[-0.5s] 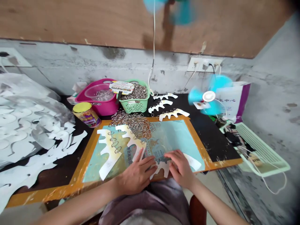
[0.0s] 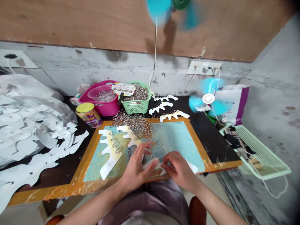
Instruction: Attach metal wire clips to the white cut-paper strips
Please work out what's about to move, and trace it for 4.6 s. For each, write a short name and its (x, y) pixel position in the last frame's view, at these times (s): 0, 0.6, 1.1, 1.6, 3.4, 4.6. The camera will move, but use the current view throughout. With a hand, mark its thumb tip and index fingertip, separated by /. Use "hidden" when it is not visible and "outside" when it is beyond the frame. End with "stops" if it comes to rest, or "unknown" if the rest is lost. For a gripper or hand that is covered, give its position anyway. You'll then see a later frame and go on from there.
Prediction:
white notched paper strip with wire clips: (170, 165) (161, 153) (160, 155) (163, 185) hidden (166, 165)
left hand: (156, 161)/(155, 146) (159, 151)/(157, 164) (159, 155)/(154, 169) (157, 168)/(155, 186) unknown
right hand: (163, 164)/(165, 166) (167, 162)/(164, 161) (164, 160)/(165, 155) (165, 179)/(171, 180) (166, 101)/(168, 99) unknown

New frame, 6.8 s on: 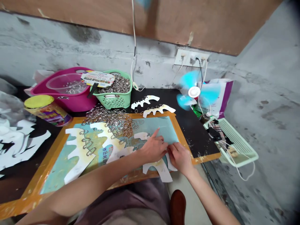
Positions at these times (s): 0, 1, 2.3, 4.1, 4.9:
left hand: (167, 151)/(165, 149) (165, 150)/(163, 151) (161, 160)/(166, 152) (118, 204)/(121, 200) outside/(62, 175)
right hand: (169, 149)/(168, 151) (173, 153)/(169, 153) (174, 160)/(170, 149) (72, 210)/(73, 179) unknown

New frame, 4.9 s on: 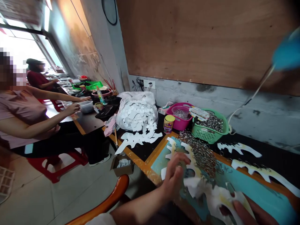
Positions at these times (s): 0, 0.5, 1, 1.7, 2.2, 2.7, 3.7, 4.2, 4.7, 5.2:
white notched paper strip with wire clips: hidden (201, 187) (199, 197) (197, 188) (196, 196) (206, 202) outside (257, 191) (258, 140) (258, 140)
left hand: (181, 173)/(191, 172) (202, 172)/(201, 173) (214, 195)/(208, 185) (219, 201)/(211, 193) (225, 214)/(215, 210) (206, 194)/(200, 191) (213, 219)/(223, 224) (216, 198)/(215, 180) (209, 197)/(214, 193) outside

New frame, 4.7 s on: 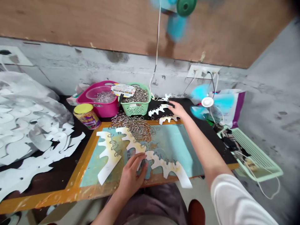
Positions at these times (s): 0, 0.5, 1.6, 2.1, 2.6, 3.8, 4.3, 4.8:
white notched paper strip with wire clips: (165, 166) (171, 164) (169, 166) (168, 164) (167, 162) (170, 164) (178, 188) (169, 174)
left hand: (145, 164)/(148, 158) (171, 176)/(179, 166) (176, 166)/(175, 170) (176, 173)/(180, 173) (173, 180)/(176, 174) (168, 177)/(175, 164) (181, 185)/(177, 187) (155, 160)/(161, 155)

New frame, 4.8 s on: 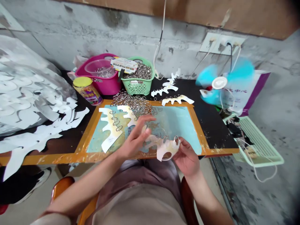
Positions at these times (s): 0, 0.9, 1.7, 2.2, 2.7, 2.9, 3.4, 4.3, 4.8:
white notched paper strip with wire clips: (164, 148) (155, 142) (152, 148) (153, 157) (171, 116) (164, 80) stops
yellow-stained white paper strip with wire clips: (178, 99) (178, 99) (178, 99) (178, 99) (178, 99) (178, 99) (175, 100) (170, 144) (157, 138)
left hand: (151, 133)/(158, 131) (166, 146)/(166, 147) (165, 167)/(160, 154) (152, 153)/(151, 161) (148, 139)/(150, 145) (152, 141)/(151, 149) (161, 136)/(163, 142) (173, 142)/(171, 140) (165, 143)/(156, 137)
right hand: (178, 144)/(175, 145) (167, 146)/(170, 146) (160, 147)/(163, 149) (159, 161)/(162, 162) (174, 104)/(168, 106) (177, 87)/(178, 82) (183, 99)/(186, 100) (173, 158)/(174, 157) (173, 143)/(170, 139)

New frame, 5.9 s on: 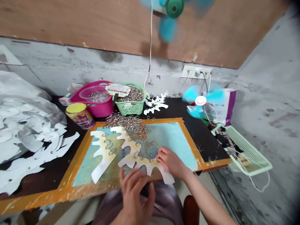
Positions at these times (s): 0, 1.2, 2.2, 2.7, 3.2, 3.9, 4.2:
left hand: (158, 176)/(157, 162) (157, 163)/(158, 167) (155, 165)/(157, 167) (154, 166)/(158, 167) (155, 167)/(159, 167) (155, 170)/(160, 167) (153, 163)/(158, 161)
right hand: (160, 158)/(159, 162) (162, 162)/(160, 165) (162, 167)/(160, 167) (162, 164)/(156, 165) (166, 168)/(161, 169) (165, 170)/(159, 162) (162, 171)/(157, 160)

